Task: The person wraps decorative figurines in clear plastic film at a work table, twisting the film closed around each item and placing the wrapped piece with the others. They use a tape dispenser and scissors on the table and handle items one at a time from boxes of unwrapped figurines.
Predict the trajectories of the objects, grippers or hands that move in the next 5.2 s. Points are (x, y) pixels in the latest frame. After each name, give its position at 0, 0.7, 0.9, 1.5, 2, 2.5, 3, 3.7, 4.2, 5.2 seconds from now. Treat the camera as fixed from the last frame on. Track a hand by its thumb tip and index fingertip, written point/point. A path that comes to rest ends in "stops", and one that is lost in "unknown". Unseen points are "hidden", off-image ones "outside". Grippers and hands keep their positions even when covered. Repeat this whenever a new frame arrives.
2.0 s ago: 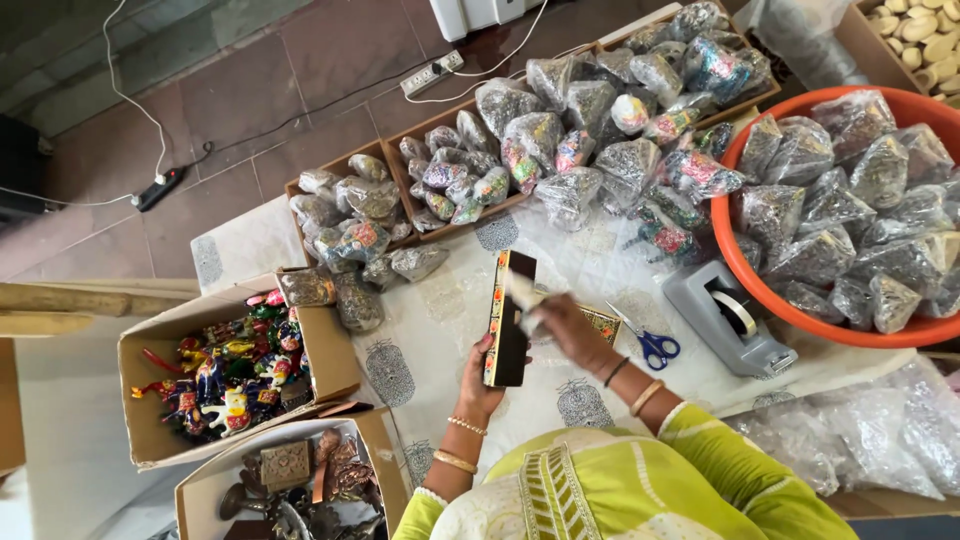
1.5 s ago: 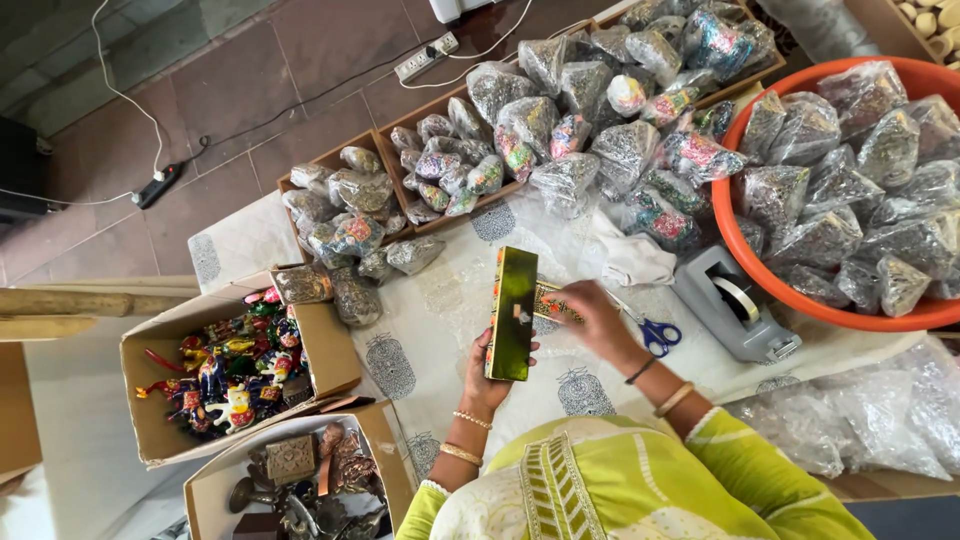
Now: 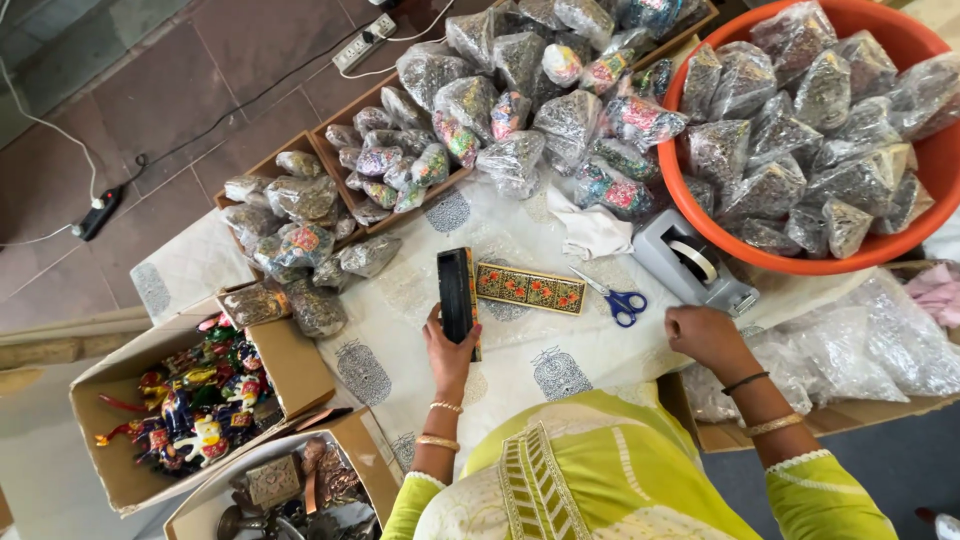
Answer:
black rectangular box base with painted sides: (458, 300) (464, 304) (466, 305) (471, 313) (474, 310) (481, 307) (466, 285) (468, 283) (471, 295) (478, 294)
floral painted box lid: (530, 288) (516, 286) (525, 273) (464, 309) (469, 308) (478, 304) (462, 280) (467, 297) (470, 314) hidden
clear bubble wrap sheet: hidden (458, 313) (458, 313) (458, 313) (458, 313) (458, 313) (458, 313) (462, 320) (466, 323) (477, 325)
left hand: (480, 325)/(437, 303) (478, 348)/(447, 319) (481, 347)/(451, 319) (465, 335)/(458, 320) (482, 337)/(453, 309) (481, 343)/(468, 318) (469, 349)/(445, 328) (474, 331)/(474, 336) (484, 344)/(466, 337) (512, 354)/(511, 346)
right hand: (674, 337)/(676, 333) (546, 310)/(535, 267) (550, 307)/(550, 265) (473, 334)/(481, 296) (487, 323)/(480, 289) (491, 321)/(500, 289) (503, 304)/(485, 269) (507, 315)/(482, 277) (513, 325)/(481, 289) (515, 330)/(487, 289)

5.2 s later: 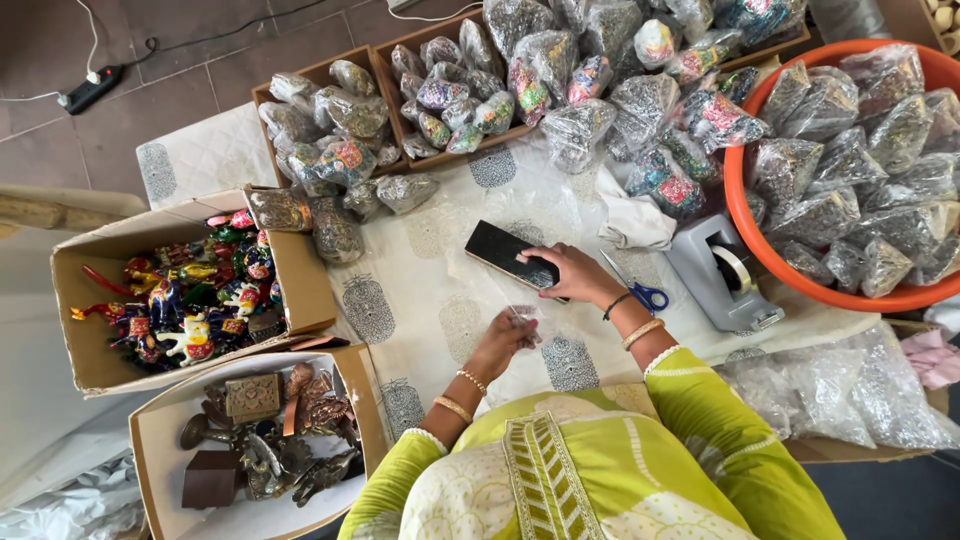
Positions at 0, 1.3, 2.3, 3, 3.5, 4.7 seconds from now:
black rectangular box base with painted sides: (513, 255) (507, 261) (511, 257) (526, 267) stops
clear bubble wrap sheet: (507, 285) (502, 281) (521, 260) (531, 262) (532, 262) (524, 256)
left hand: (531, 323)/(530, 315) (525, 325)/(533, 328) (541, 265)/(546, 272) (516, 266)/(516, 238) (516, 262)/(510, 240) (515, 259)/(508, 243)
right hand: (542, 298)/(524, 253) (532, 305)/(527, 259) (543, 292)/(546, 264) (561, 272)/(560, 257) (586, 301)/(582, 281) (550, 265)/(547, 259)

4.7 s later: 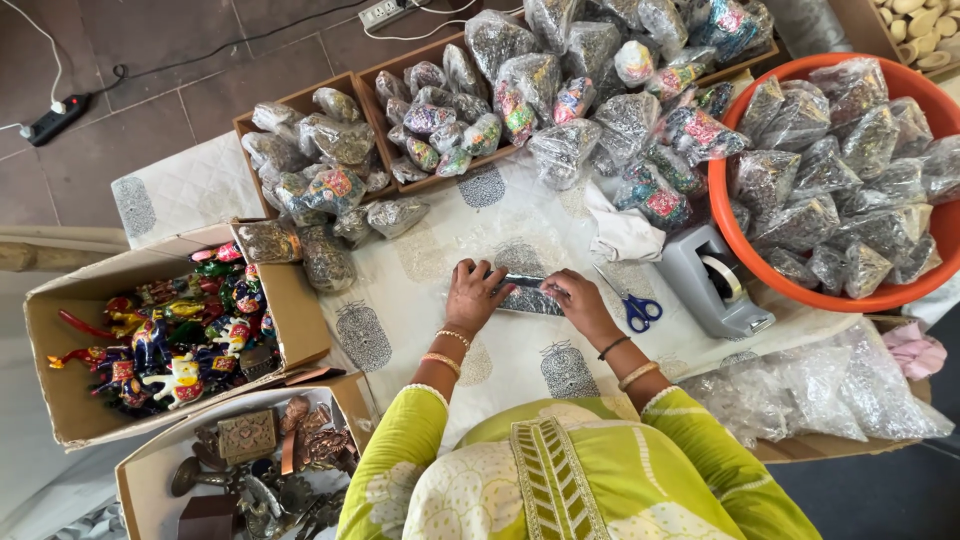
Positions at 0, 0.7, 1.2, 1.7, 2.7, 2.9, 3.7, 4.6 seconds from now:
clear bubble wrap sheet: (522, 285) (521, 285) (504, 289) stops
left hand: (512, 288)/(505, 272) (507, 284)/(503, 272) (450, 286)/(440, 270) (470, 297)/(466, 291) (446, 275)/(446, 270) (478, 281)/(475, 277) (508, 337)/(501, 304) (464, 309)/(468, 293)
right hand: (547, 292)/(545, 286) (547, 286)/(543, 282) (535, 292)/(525, 289) (507, 300)/(526, 293) (488, 301)/(517, 286) (489, 300)/(516, 284) (488, 291)/(517, 284) (489, 288)/(516, 283)

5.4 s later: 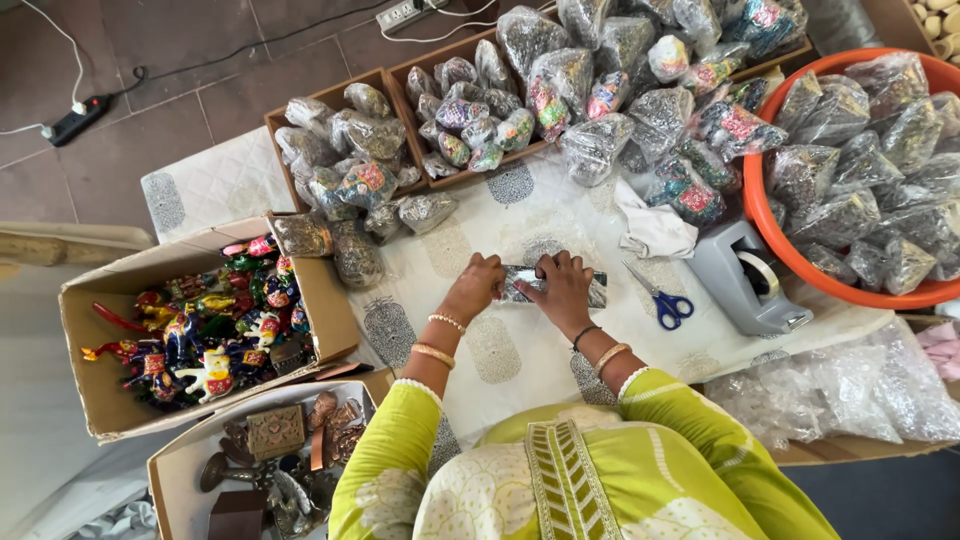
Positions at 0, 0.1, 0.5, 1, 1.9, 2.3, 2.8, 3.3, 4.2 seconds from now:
clear bubble wrap sheet: (533, 276) (534, 275) (534, 274) (550, 274) (557, 266) stops
left hand: (497, 290)/(498, 289) (497, 291)/(500, 293) (507, 309)/(512, 287) (534, 315)/(523, 280) (549, 292)/(527, 275) (534, 293)/(559, 260) (524, 289)/(573, 269) (523, 290)/(570, 266) (535, 292)/(561, 263)
right hand: (515, 282)/(540, 274) (517, 283)/(540, 274) (522, 283)/(542, 273) (573, 247)/(573, 246) (587, 277)/(581, 262) (576, 272)/(577, 258) (573, 263)/(568, 259) (602, 265)/(599, 258) (595, 282)/(598, 277)

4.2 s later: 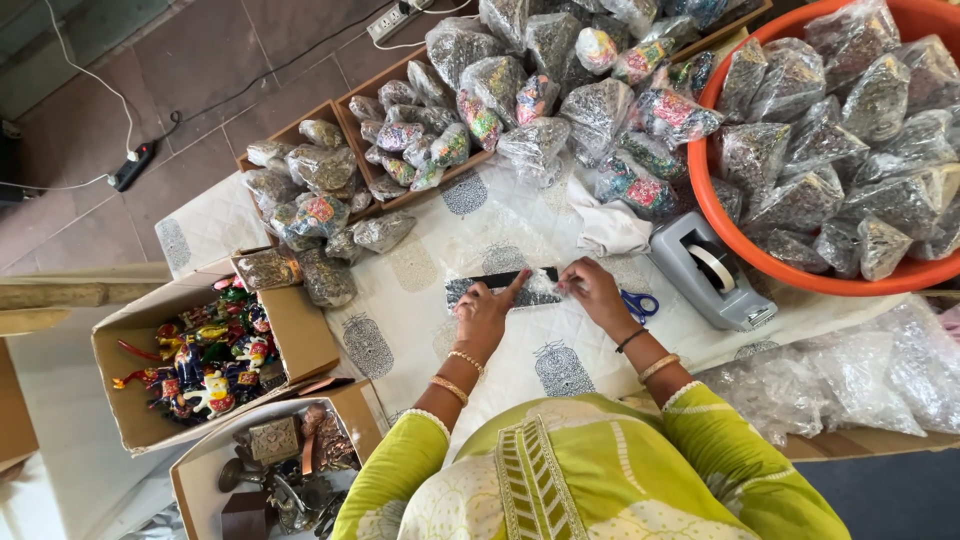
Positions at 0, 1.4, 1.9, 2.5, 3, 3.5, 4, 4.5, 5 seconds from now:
right hand: (561, 286)/(563, 280) (551, 263)/(558, 249) (547, 270)/(555, 261) (543, 264)/(542, 255) (547, 249)/(538, 244) (573, 267)/(569, 262) (569, 273)/(566, 266) (577, 270)/(567, 260) (579, 275)/(575, 269)

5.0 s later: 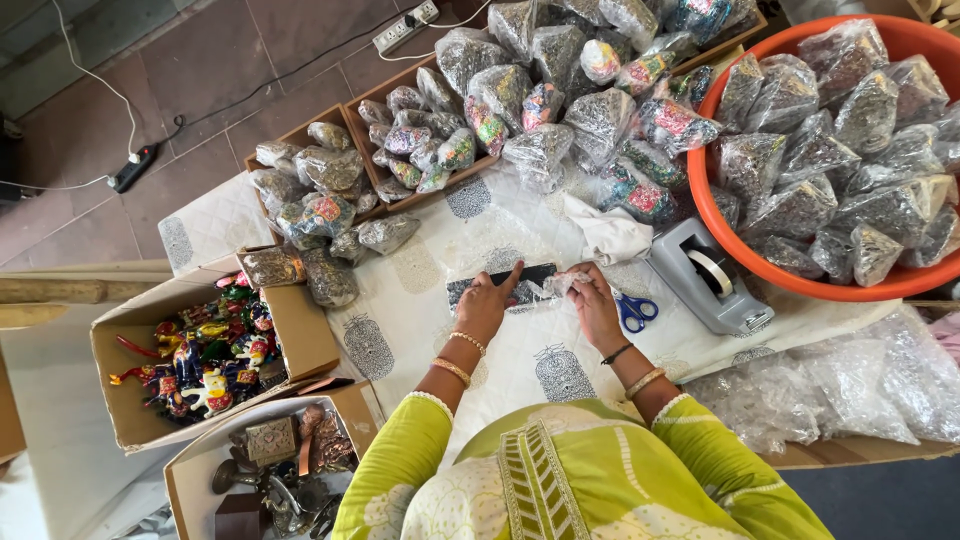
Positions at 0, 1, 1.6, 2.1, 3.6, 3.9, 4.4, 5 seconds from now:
right hand: (578, 280)/(575, 273) (574, 275)/(579, 265) (565, 270)/(569, 256) (563, 267)/(569, 252) (563, 254)/(543, 239) (558, 258)/(546, 252) (560, 259)/(553, 260) (545, 266)/(537, 255)

